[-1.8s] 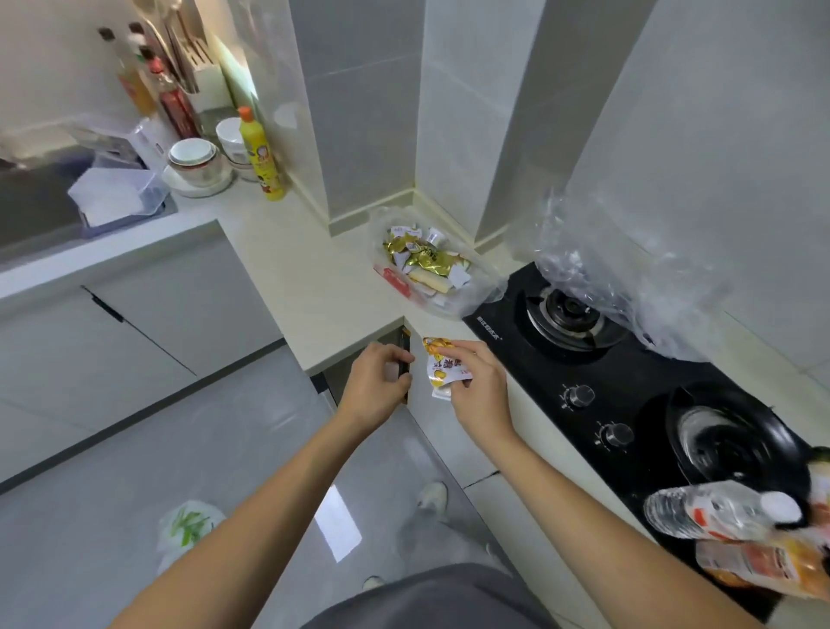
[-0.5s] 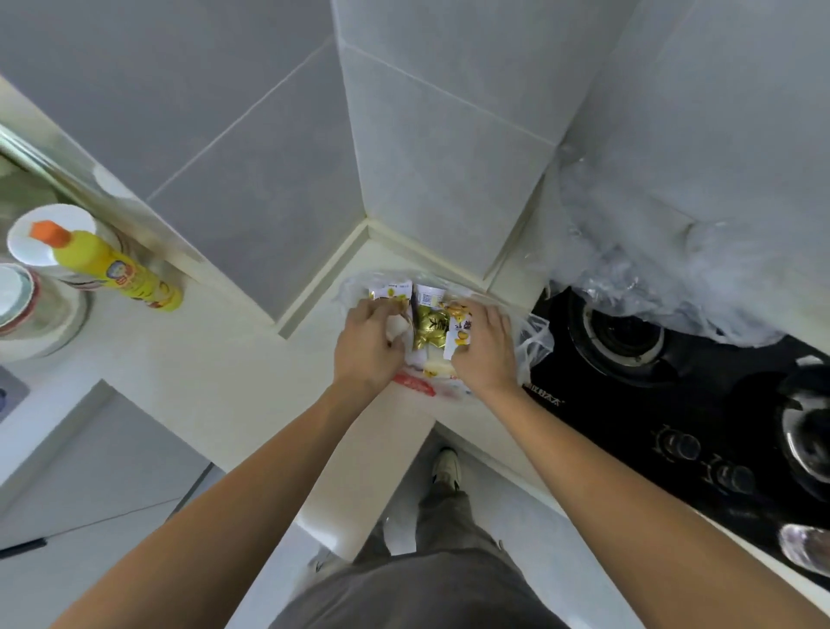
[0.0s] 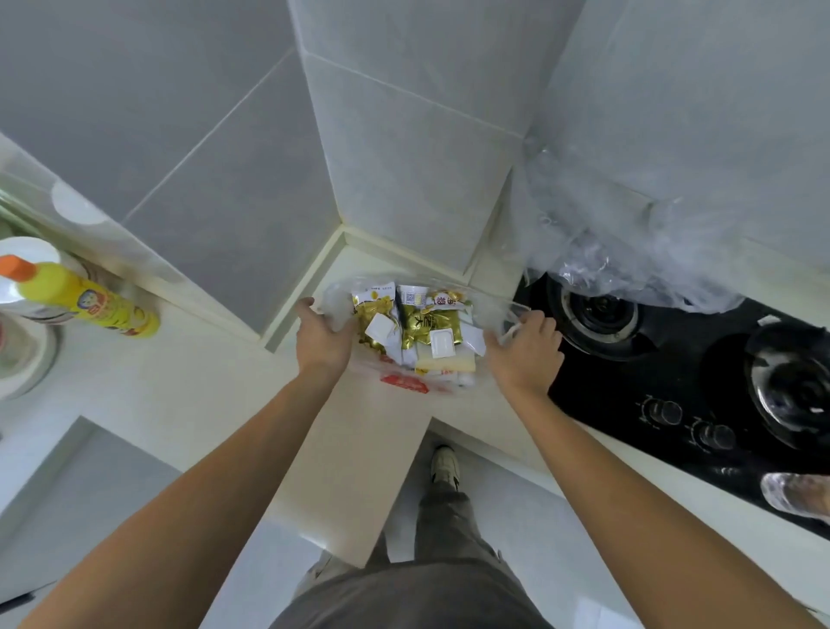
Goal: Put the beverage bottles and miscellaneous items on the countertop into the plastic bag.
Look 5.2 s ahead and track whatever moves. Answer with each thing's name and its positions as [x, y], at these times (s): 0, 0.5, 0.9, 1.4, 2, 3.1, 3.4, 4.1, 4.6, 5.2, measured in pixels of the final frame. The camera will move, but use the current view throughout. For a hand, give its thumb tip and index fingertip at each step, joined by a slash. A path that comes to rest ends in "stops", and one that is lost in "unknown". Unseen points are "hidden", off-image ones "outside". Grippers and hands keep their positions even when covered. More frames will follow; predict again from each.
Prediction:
clear plastic bag with red print: [418, 335] [415, 333] [414, 321] [424, 322] [380, 294] stops
left hand: [355, 318]/[316, 304] [336, 298]/[336, 315] [310, 243]/[318, 269] [344, 296]/[311, 255] [717, 513]/[708, 437] outside outside outside outside outside
right hand: [486, 336]/[521, 328] [507, 328]/[504, 330] [514, 258]/[511, 276] [528, 316]/[549, 296] [759, 548]/[792, 514] outside outside outside outside outside

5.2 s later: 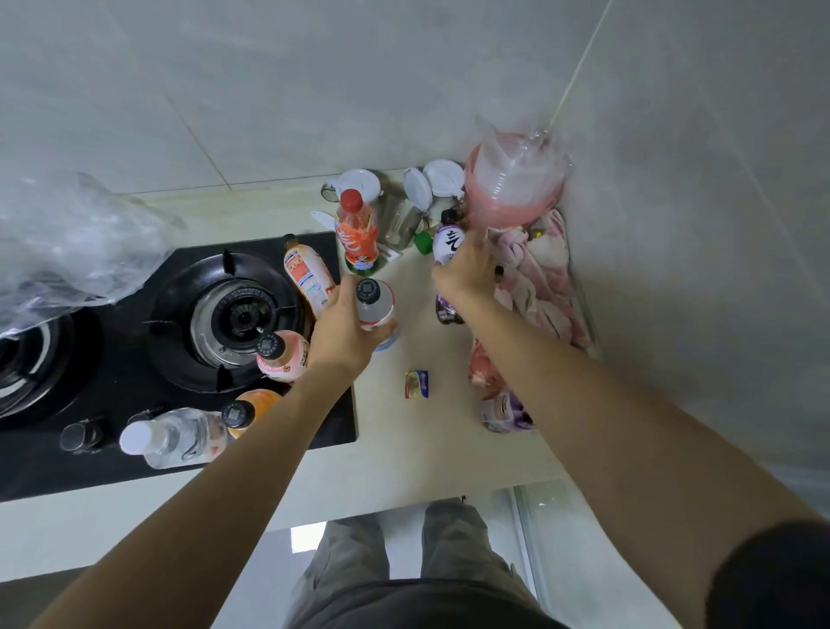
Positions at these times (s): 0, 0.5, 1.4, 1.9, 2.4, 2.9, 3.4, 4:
purple grape drink bottle: [449, 259] [440, 265] [422, 279] [420, 282] [420, 282] [420, 282] hidden hidden
small blue and brown packet: [416, 384] [416, 384] [416, 384] [413, 386] [390, 420] [133, 607] outside outside
left hand: [396, 323]/[367, 292] [397, 321]/[367, 292] [387, 331]/[355, 283] [369, 429]/[356, 395] [330, 464]/[319, 437] outside/[78, 625] outside outside
right hand: [439, 266]/[467, 241] [423, 274]/[457, 242] [421, 316]/[446, 274] [416, 417]/[403, 393] [382, 435]/[382, 404] outside/[112, 593] outside outside

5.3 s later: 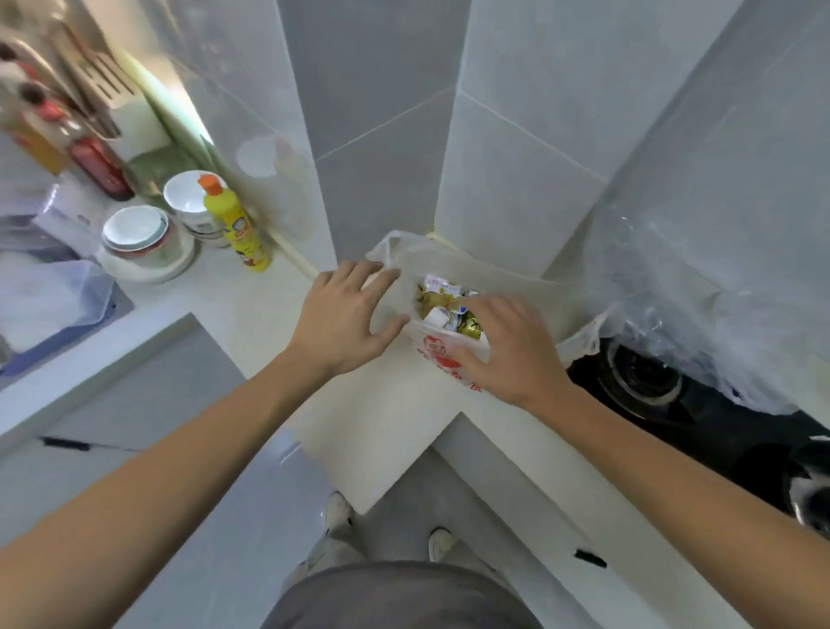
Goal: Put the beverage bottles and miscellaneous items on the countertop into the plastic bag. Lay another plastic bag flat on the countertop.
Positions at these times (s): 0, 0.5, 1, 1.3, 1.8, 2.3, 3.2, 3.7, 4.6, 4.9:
white plastic bag with green print: outside outside outside outside outside outside outside outside [682, 563] [701, 490]
left hand: [403, 316]/[392, 277] outside/[143, 603] outside outside outside outside outside outside [745, 565]/[726, 514] [719, 488]/[718, 427]
right hand: [450, 342]/[463, 306] [254, 606]/[229, 514] outside outside outside outside outside outside [806, 588]/[802, 558] [812, 509]/[814, 482]

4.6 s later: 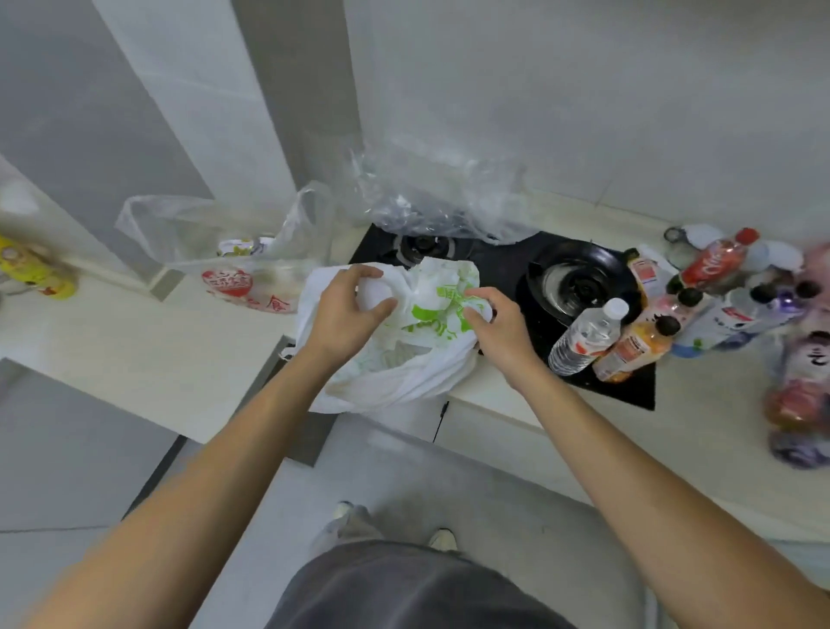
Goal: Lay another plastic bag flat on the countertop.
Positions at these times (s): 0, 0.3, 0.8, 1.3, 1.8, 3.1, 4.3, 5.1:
white plastic bag with green print: [396, 335] [429, 296] [422, 282] [418, 270] [446, 250] [464, 272] [457, 265] [457, 265]
left hand: [394, 302]/[380, 278] [410, 278]/[402, 239] [415, 244]/[415, 226] [437, 326]/[428, 298] [365, 269]/[368, 254] [431, 224]/[433, 216] [150, 218]/[157, 229] [150, 192]/[148, 201]
right hand: [467, 311]/[462, 294] [490, 271]/[492, 255] [419, 268]/[428, 231] [452, 213]/[461, 221] [509, 198]/[523, 205] [515, 237]/[510, 244] [273, 200]/[279, 218] [272, 179]/[277, 198]

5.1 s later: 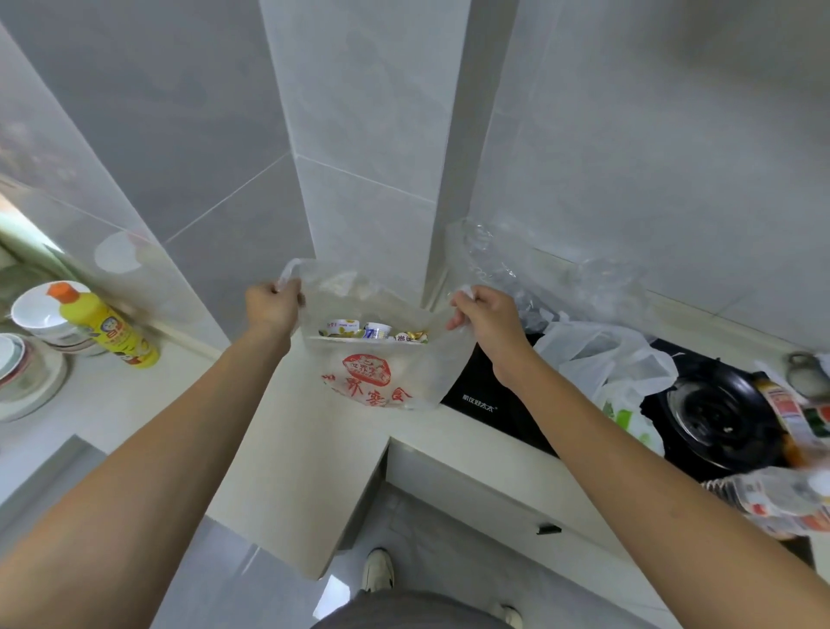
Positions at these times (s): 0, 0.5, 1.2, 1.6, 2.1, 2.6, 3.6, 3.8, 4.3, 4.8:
clear plastic bag with red print: [373, 344] [411, 323] [723, 253] [732, 265] [641, 308] [646, 315] stops
white plastic bag with green print: [612, 376] [612, 376] [612, 376] [612, 376] [612, 376] [612, 376] [585, 365] [537, 359] [356, 356] [322, 361]
left hand: [297, 286]/[298, 298] [399, 133]/[395, 176] outside outside [743, 175]/[739, 192] [650, 269]/[642, 270] [544, 295]/[538, 311] [477, 285]/[470, 305] [282, 283]/[281, 291] [273, 338]/[273, 290]
right hand: [458, 300]/[457, 320] [528, 182]/[524, 199] outside outside [805, 216]/[795, 219] [687, 308]/[688, 300] [656, 299]/[658, 319] [603, 292]/[610, 314] [447, 303]/[452, 320] [408, 341]/[398, 291]

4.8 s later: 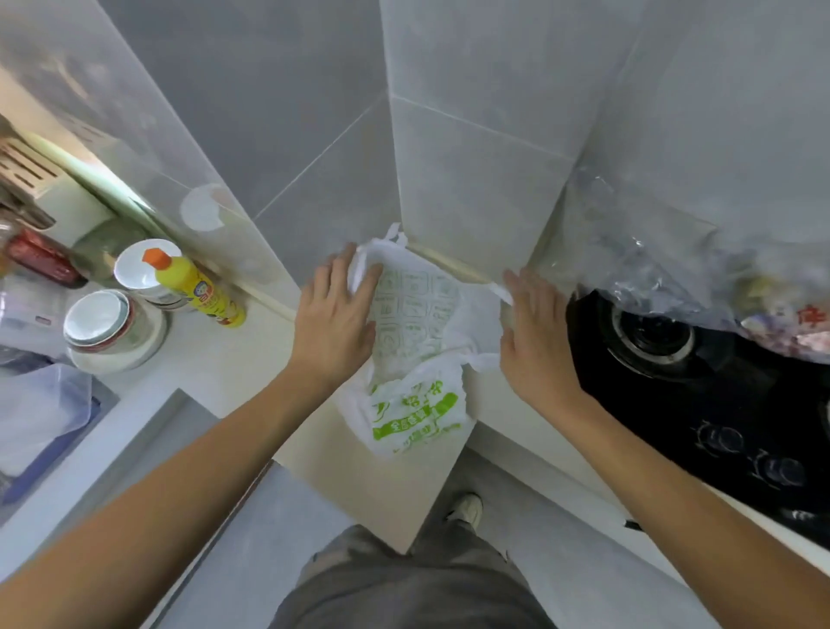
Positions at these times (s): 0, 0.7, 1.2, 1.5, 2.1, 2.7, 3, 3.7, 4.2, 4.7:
white plastic bag with green print: [415, 348] [409, 415] [418, 433] [429, 436] [437, 371] [449, 361] [452, 369] [455, 351] stops
left hand: [365, 323]/[366, 268] [363, 393]/[391, 347] [367, 403]/[367, 407] [380, 413]/[366, 390] [363, 366]/[366, 324] [374, 365]/[393, 338] [363, 362]/[399, 366] [389, 362]/[376, 324] [398, 353]/[389, 359] [406, 348]/[406, 325]
right hand: [516, 334]/[511, 275] [402, 401]/[420, 399] [440, 415]/[429, 418] [440, 423]/[472, 432] [486, 402]/[486, 346] [503, 405]/[495, 356] [519, 382]/[502, 374] [500, 358]/[511, 363] [513, 350]/[496, 332] [502, 368]/[496, 340]

